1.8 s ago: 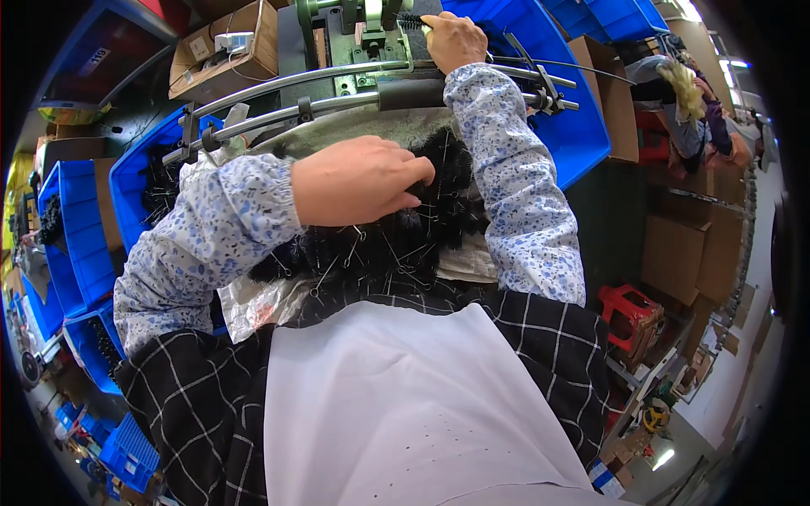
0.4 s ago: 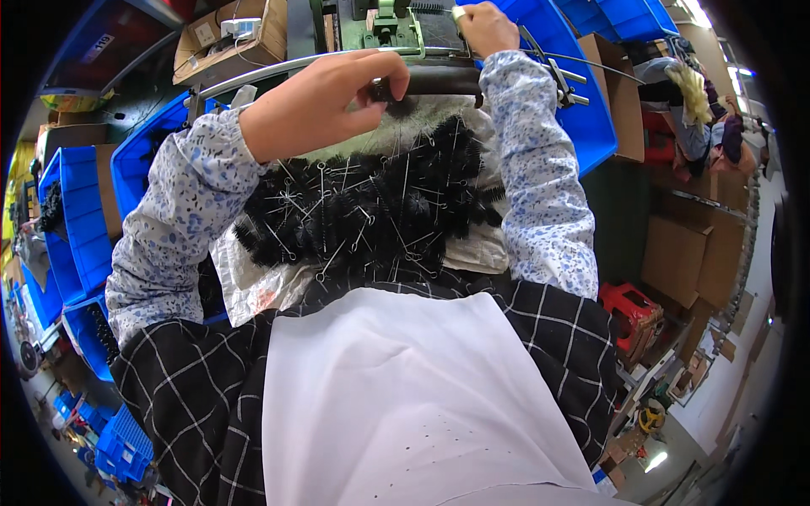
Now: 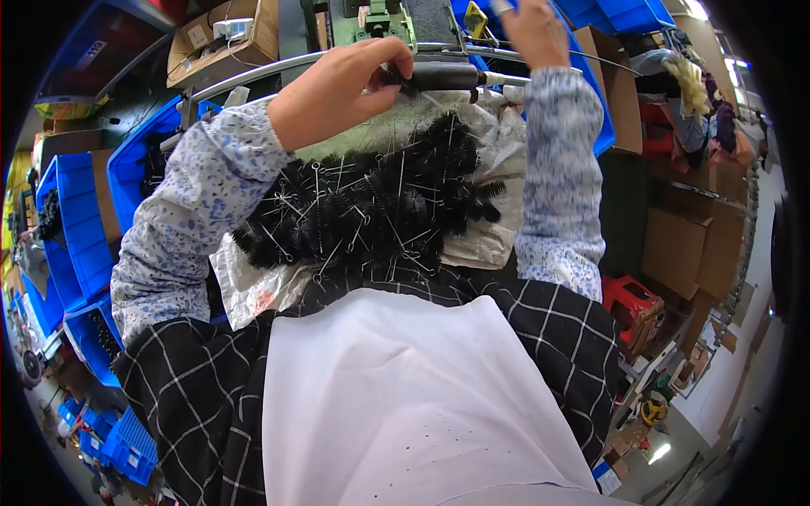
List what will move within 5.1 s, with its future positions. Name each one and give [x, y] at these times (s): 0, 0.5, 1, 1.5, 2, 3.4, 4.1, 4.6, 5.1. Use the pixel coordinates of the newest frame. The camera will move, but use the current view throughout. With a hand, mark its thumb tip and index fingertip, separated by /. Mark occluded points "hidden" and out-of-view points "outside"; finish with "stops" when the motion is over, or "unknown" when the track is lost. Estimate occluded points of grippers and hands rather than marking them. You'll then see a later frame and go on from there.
black bristle brush with wire stem: [397, 80] [429, 1] [415, 1] [410, 2] [404, 4] hidden hidden hidden hidden
black bristle brush with wire stem: hidden hidden [388, 182] [391, 168] [393, 150] [395, 54] outside outside [393, 6]
black bristle brush with wire stem: hidden hidden hidden hidden hidden hidden [370, 161] [365, 137] [336, 106]
sliding machine carriage with black padded grip: [443, 76] [443, 76] [421, 71] [419, 72] [399, 73] [421, 78] [419, 75] [419, 76] [389, 76]
left hand: [394, 90]/[403, 68] [385, 157]/[388, 117] [385, 203]/[383, 181] [378, 182]/[378, 165] [380, 156]/[364, 142] [369, 104]/[371, 71] [359, 176]/[375, 154] [357, 154]/[366, 126] [353, 128]/[347, 103]
right hand: [487, 5]/outside [437, 6]/outside [431, 8]/outside [420, 5]/outside [422, 18]/[430, 4] [412, 45]/[405, 36] outside outside [409, 18]/[417, 3]

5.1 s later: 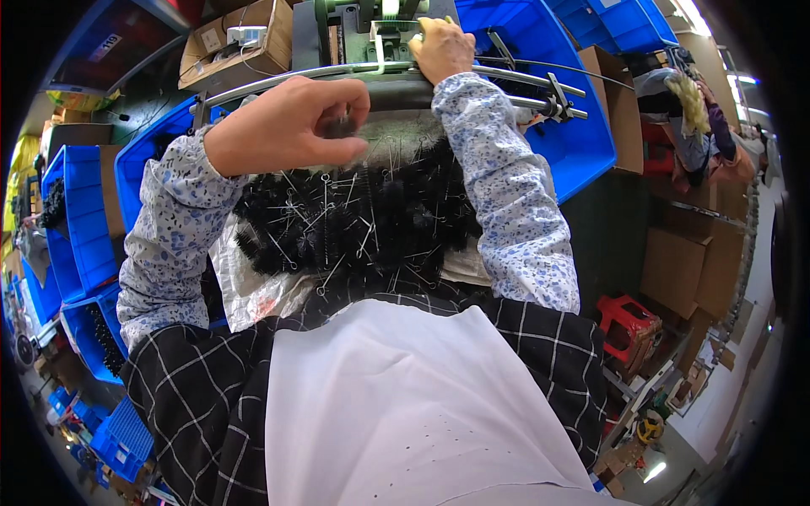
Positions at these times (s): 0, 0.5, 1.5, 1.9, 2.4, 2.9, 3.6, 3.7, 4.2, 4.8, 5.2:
black bristle brush with wire stem: [399, 25] [429, 23] hidden hidden hidden hidden hidden hidden hidden hidden hidden
black bristle brush with wire stem: [338, 126] [352, 100] [375, 76] [422, 20] [415, 21] [424, 20] [402, 25] [414, 26] hidden hidden hidden
black bristle brush with wire stem: hidden hidden hidden hidden [364, 190] [366, 159] [372, 142] [364, 139] [392, 118] [423, 24] [417, 22]
sliding machine carriage with black padded grip: [392, 95] [422, 95] [419, 99] [421, 94] [419, 95] [420, 95] [384, 93] [404, 94] [424, 99] [424, 99] [418, 97]
left hand: [353, 148]/[348, 125] [340, 107]/[348, 86] [357, 86]/[353, 65] [361, 174]/[372, 155] [356, 204]/[357, 184] [363, 162]/[369, 146] [368, 132]/[380, 119] [358, 128]/[369, 116] [374, 124]/[378, 102] [386, 187]/[404, 166] [381, 219]/[404, 194]
right hand: [414, 38]/[421, 22] [441, 39]/[449, 24] [386, 80]/[375, 67] [441, 28]/[432, 20] [433, 25]/[424, 17] [436, 37]/[449, 13] [414, 39]/[422, 26] [430, 40]/[437, 25] [507, 17]/[510, 13] [441, 32]/[434, 18] [432, 29]/[425, 16]

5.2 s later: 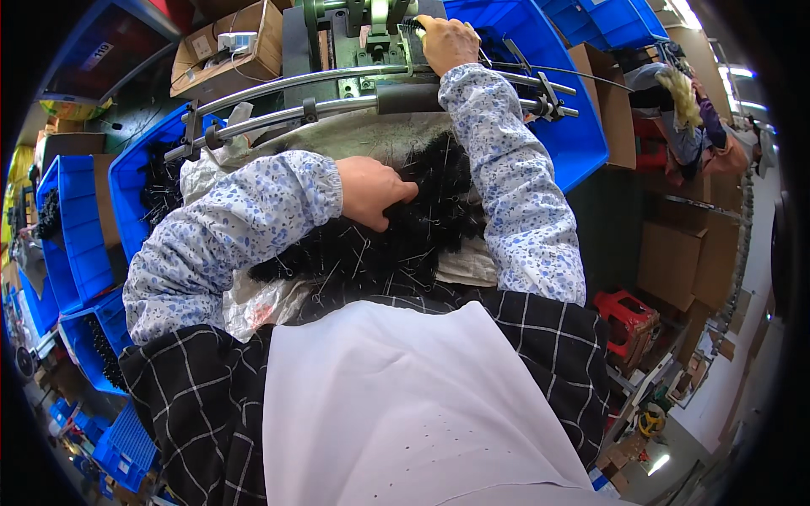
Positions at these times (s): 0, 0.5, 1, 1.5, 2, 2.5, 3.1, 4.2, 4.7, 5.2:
black bristle brush with wire stem: [409, 24] [416, 23] [379, 25] [430, 27] hidden hidden hidden hidden hidden hidden
black bristle brush with wire stem: [400, 210] [388, 178] [398, 151] [393, 133] [383, 79] [418, 23] [404, 21] [419, 24] hidden hidden
black bristle brush with wire stem: hidden hidden hidden hidden hidden hidden [362, 169] [344, 105] [385, 105] [418, 27]
sliding machine carriage with black padded grip: [413, 97] [412, 97] [360, 97] [434, 99] [426, 98] stops
left hand: [378, 221]/[400, 195] [373, 191]/[401, 170] [383, 161]/[411, 145] [370, 133]/[386, 116] [380, 90]/[382, 64] [368, 190]/[375, 165] [349, 178]/[359, 157] [343, 116]/[360, 91] [373, 108]/[384, 92] [392, 172]/[383, 151]
right hand: [424, 31]/[417, 18] [432, 43]/[444, 21] [394, 36]/[400, 34] [456, 24]/[456, 23] [402, 85]/[387, 73] [437, 30]/[425, 19] [426, 31]/[418, 16] [437, 36]/[442, 24] [499, 27]/[497, 18] [431, 36]/[427, 25]

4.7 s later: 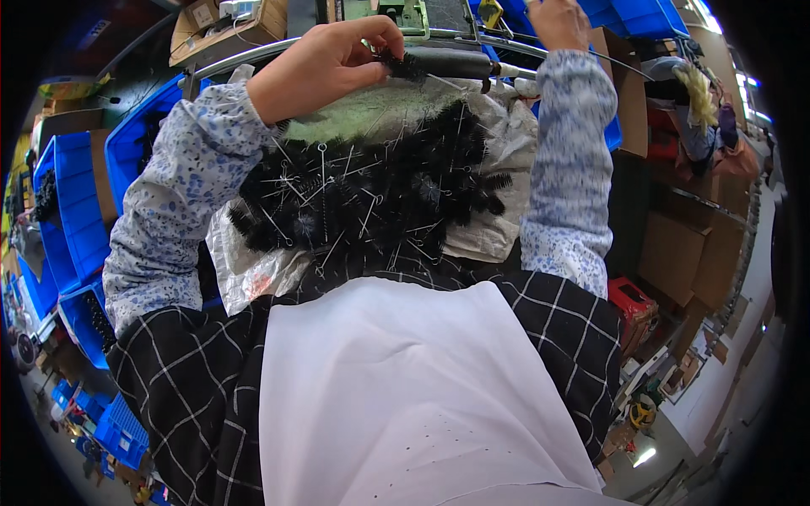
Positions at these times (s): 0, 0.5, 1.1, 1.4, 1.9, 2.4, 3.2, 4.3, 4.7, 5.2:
black bristle brush with wire stem: [402, 66] outside outside outside outside outside hidden hidden hidden hidden
black bristle brush with wire stem: hidden hidden [413, 155] [408, 126] [386, 100] [373, 78] [366, 40] outside outside outside
black bristle brush with wire stem: hidden hidden hidden hidden hidden hidden hidden [347, 184] [327, 148] [319, 121]
sliding machine carriage with black padded grip: [448, 62] [448, 62] [430, 60] [430, 61] [399, 61] [430, 61] [453, 62] [433, 62] [415, 61] [416, 58]
left hand: [388, 69]/[402, 52] [406, 137]/[396, 115] [407, 172]/[412, 146] [420, 140]/[422, 119] [395, 110]/[397, 87] [360, 82]/[377, 64] [359, 53]/[364, 25] [339, 201]/[355, 176] [326, 165]/[338, 137] [298, 140]/[315, 110]
right hand: [524, 0]/outside [451, 2]/outside outside outside [418, 4]/outside [455, 3]/outside [387, 44]/[377, 36] outside [439, 9]/outside [440, 6]/outside

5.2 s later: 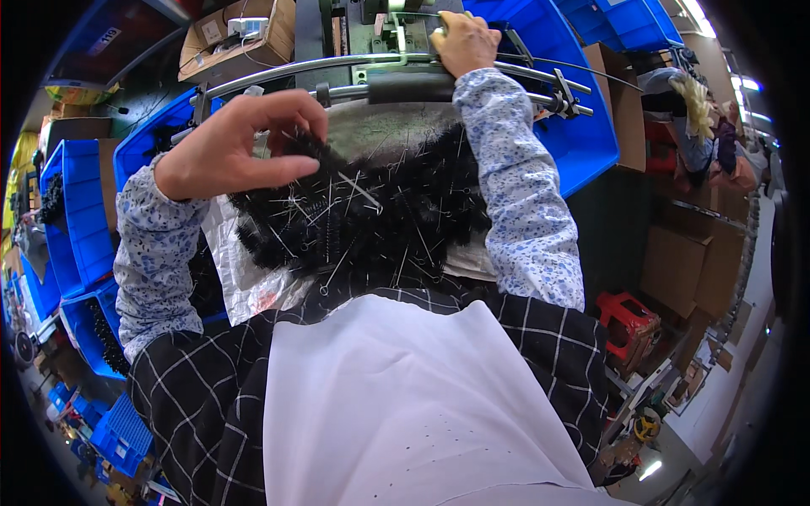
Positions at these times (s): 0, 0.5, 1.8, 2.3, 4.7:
black bristle brush with wire stem: [319, 153] [380, 107] [423, 10] [398, 14] hidden
black bristle brush with wire stem: hidden hidden [402, 200] [401, 185] [422, 17]
sliding machine carriage with black padded grip: [410, 87] [438, 96] [423, 86] [385, 88] [425, 88]
left hand: [300, 171]/[315, 142] [357, 121]/[384, 96] [392, 207]/[404, 193] [383, 186]/[396, 171] [404, 224]/[426, 215]
right hand: [435, 30]/[443, 13] [509, 12]/[512, 4] [437, 19]/[442, 7] [412, 30]/[421, 16] [438, 18]/[427, 8]

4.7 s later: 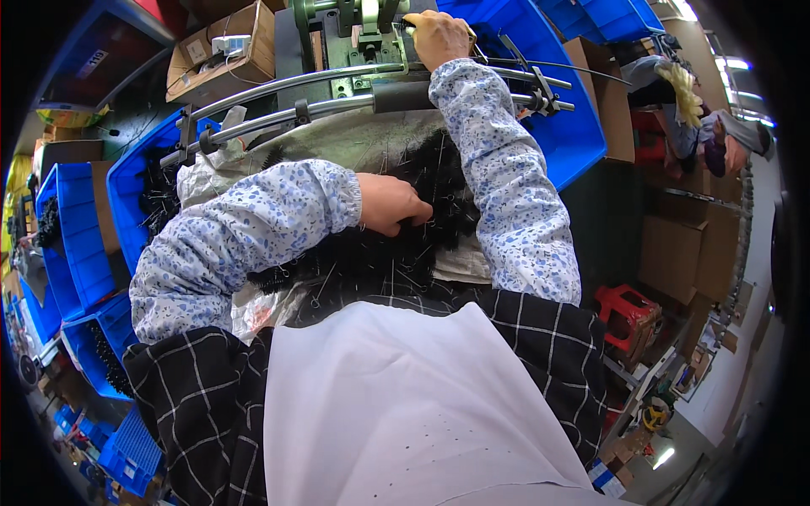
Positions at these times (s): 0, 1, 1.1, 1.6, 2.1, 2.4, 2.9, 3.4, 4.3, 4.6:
black bristle brush with wire stem: [401, 25] hidden hidden hidden hidden hidden [384, 30] [372, 34] [419, 27] [436, 25]
black bristle brush with wire stem: hidden [393, 211] [392, 211] [387, 208] [383, 206] [383, 206] [386, 208] [385, 207] [351, 183] [319, 185]
sliding machine carriage with black padded grip: [408, 96] [397, 96] [396, 96] [385, 97] [383, 97] [383, 96] [369, 100] [356, 101] [410, 96] [426, 96]
left hand: [393, 231]/[415, 221] [380, 220]/[405, 210] [379, 217]/[403, 203] [371, 216]/[396, 202] [371, 216]/[397, 204] [368, 218]/[393, 204] [369, 217]/[397, 206] [368, 217]/[396, 205] [342, 195]/[365, 177] [326, 197]/[339, 177]
right hand: [418, 25]/[407, 17] [422, 43]/[429, 34] [420, 43]/[425, 35] [413, 42]/[416, 36] [410, 42]/[414, 36] [409, 42]/[413, 36] [397, 41]/[402, 34] [387, 41]/[393, 35] [448, 31]/[445, 29] [472, 38]/[464, 35]

